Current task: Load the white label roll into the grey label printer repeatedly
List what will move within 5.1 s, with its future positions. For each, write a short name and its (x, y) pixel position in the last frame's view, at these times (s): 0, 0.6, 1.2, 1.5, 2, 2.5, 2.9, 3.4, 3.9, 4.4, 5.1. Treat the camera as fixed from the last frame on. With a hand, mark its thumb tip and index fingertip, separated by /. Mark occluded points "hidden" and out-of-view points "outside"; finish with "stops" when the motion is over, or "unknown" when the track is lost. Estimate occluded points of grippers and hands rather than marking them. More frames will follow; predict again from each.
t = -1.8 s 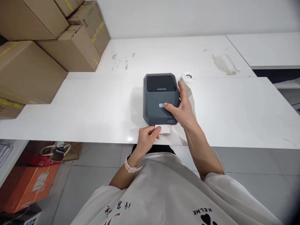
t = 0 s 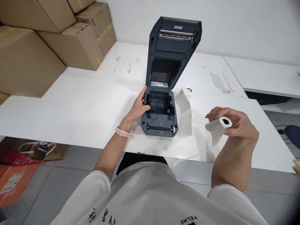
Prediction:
grey label printer: (162, 94) (162, 94) (161, 94) (160, 92) (159, 93) (159, 94) (159, 94) (161, 96) (164, 106) stops
small white label roll: (221, 124) (197, 115) (197, 115) (197, 115) (197, 115) (197, 115) (197, 115) (197, 115) (197, 115) (193, 114) (195, 112)
large white label roll: (187, 93) (187, 93) (204, 79) (160, 101) (157, 105) (159, 106) (162, 139) stops
left hand: (154, 107)/(148, 86) (151, 108)/(147, 85) (151, 108)/(147, 84) (149, 109)/(146, 86) (149, 108)/(147, 86) (155, 108)/(148, 87) (150, 98)/(148, 87) (141, 91)/(147, 88) (146, 92)/(146, 83) (146, 87)/(145, 80) (146, 88)/(147, 81)
right hand: (211, 128)/(209, 118) (200, 108)/(199, 94) (199, 83)/(186, 78) (163, 111)/(158, 97) (157, 122)/(151, 107) (152, 140)/(148, 121) (196, 76)/(188, 62) (216, 26)/(180, 51) (188, 117)/(196, 99) (193, 127)/(179, 117) (192, 118)/(187, 114)

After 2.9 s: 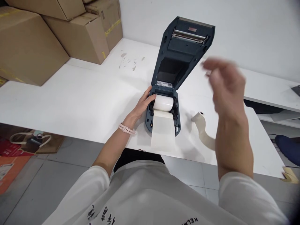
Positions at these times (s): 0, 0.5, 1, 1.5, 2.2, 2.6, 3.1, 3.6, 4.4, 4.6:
grey label printer: (164, 92) (167, 94) (169, 104) (169, 102) (168, 102) (169, 102) (172, 105) (167, 108) stops
large white label roll: (164, 103) (164, 103) (164, 103) (164, 103) (164, 103) (164, 103) (164, 103) (164, 103) (164, 103) (162, 142)
left hand: (155, 95)/(153, 84) (147, 87)/(152, 86) (152, 88)/(152, 80) (154, 84)/(152, 77) (154, 85)/(154, 79) (154, 86)/(153, 79) (158, 96)/(150, 81) (163, 118)/(147, 101) (151, 135)/(144, 128) (161, 141)/(155, 149)
right hand: (207, 77)/(200, 62) (233, 31)/(191, 52) (190, 117)/(199, 101) (193, 128)/(180, 117) (193, 119)/(188, 115) (199, 119)/(194, 109) (181, 96)/(181, 78) (175, 116)/(170, 107) (172, 119)/(170, 112) (172, 119)/(170, 112)

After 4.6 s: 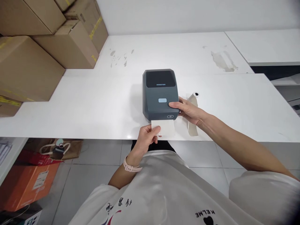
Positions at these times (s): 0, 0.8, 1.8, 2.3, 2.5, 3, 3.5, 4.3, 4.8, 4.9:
grey label printer: (161, 95) (161, 96) (161, 83) (160, 73) (160, 74) (159, 78) (159, 77) (159, 79) stops
small white label roll: (194, 97) (194, 97) (194, 97) (194, 97) (194, 97) (194, 97) (194, 97) (158, 97) (154, 95) (155, 95)
large white label roll: (163, 128) (157, 92) (157, 92) (157, 92) (157, 91) (195, 62) (183, 79) stops
left hand: (160, 128)/(157, 136) (150, 112)/(141, 101) (144, 81)/(138, 64) (149, 96)/(143, 76) (148, 97)/(143, 76) (149, 97)/(143, 77) (149, 97)/(143, 77) (149, 97)/(142, 77) (150, 97)/(143, 77) (151, 96)/(143, 77)
right hand: (167, 104)/(165, 99) (162, 99)/(170, 80) (186, 66)/(196, 37) (152, 84)/(147, 73) (155, 100)/(147, 83) (192, 73)/(189, 50) (198, 89)/(196, 78) (156, 94)/(151, 91) (160, 114)/(153, 108) (159, 114)/(153, 108)

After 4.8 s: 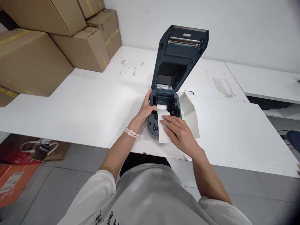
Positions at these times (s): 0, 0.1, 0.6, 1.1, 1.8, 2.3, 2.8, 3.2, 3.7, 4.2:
grey label printer: (166, 94) (166, 94) (166, 94) (166, 94) (169, 94) (172, 96) (168, 112) (169, 117) (166, 114) (166, 113)
small white label roll: (162, 110) (163, 110) (164, 110) (164, 110) (165, 111) (166, 114) (167, 139) stops
left hand: (157, 109)/(152, 89) (158, 109)/(152, 89) (159, 109)/(153, 88) (159, 109)/(153, 89) (162, 111)/(154, 92) (170, 156)/(174, 139) (172, 147)/(169, 135) (169, 125)/(160, 115) (171, 148)/(171, 152) (171, 145)/(169, 147)
right hand: (166, 129)/(159, 122) (165, 129)/(159, 122) (166, 129)/(163, 126) (167, 130)/(163, 127) (202, 105)/(207, 87) (238, 36)/(193, 47) (179, 124)/(185, 108) (177, 123)/(182, 110) (176, 124)/(182, 112) (169, 116)/(184, 97)

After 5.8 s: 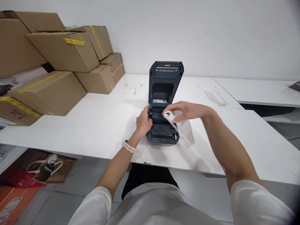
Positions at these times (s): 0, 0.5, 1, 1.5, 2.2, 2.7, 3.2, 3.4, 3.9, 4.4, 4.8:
grey label printer: (163, 109) (163, 110) (162, 110) (163, 112) (162, 106) (162, 108) (161, 108) (161, 108) (160, 110) (164, 108) (164, 119)
small white label roll: (169, 116) (199, 125) stops
large white label roll: (185, 125) (185, 125) (185, 107) (174, 110) (158, 116) (158, 117) (159, 117) (159, 118) (159, 118) (165, 150) (165, 150)
left hand: (149, 120)/(150, 105) (148, 119)/(151, 107) (148, 119)/(149, 107) (148, 119)/(148, 107) (148, 119)/(149, 108) (149, 119)/(149, 109) (150, 118)/(149, 110) (150, 118)/(150, 110) (156, 125)/(151, 115) (152, 130)/(143, 119) (157, 124)/(148, 113)
right hand: (173, 124)/(165, 118) (200, 128)/(196, 122) (184, 112)/(179, 103) unknown

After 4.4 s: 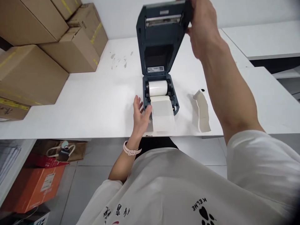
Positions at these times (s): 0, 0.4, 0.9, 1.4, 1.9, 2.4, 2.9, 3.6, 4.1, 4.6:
grey label printer: (159, 76) (161, 88) (161, 89) (160, 92) (161, 92) (160, 78) (159, 76) (158, 76) (158, 76) (155, 77)
large white label roll: (158, 88) (158, 88) (158, 88) (164, 124) (158, 87) (158, 87) (158, 87) (192, 59) (185, 74) (185, 74)
left hand: (149, 103)/(137, 93) (154, 95)/(142, 86) (154, 105)/(142, 96) (164, 120)/(161, 128) (150, 106)/(143, 95) (147, 79)/(139, 68) (145, 94)/(145, 91) stops
right hand: outside/(169, 0) (172, 95)/(181, 76) (171, 98)/(175, 85) (168, 95)/(178, 76) (171, 95)/(177, 80) (190, 49)/(190, 38) (151, 68)/(148, 62) (189, 69)/(183, 51) (203, 80)/(198, 75) unknown

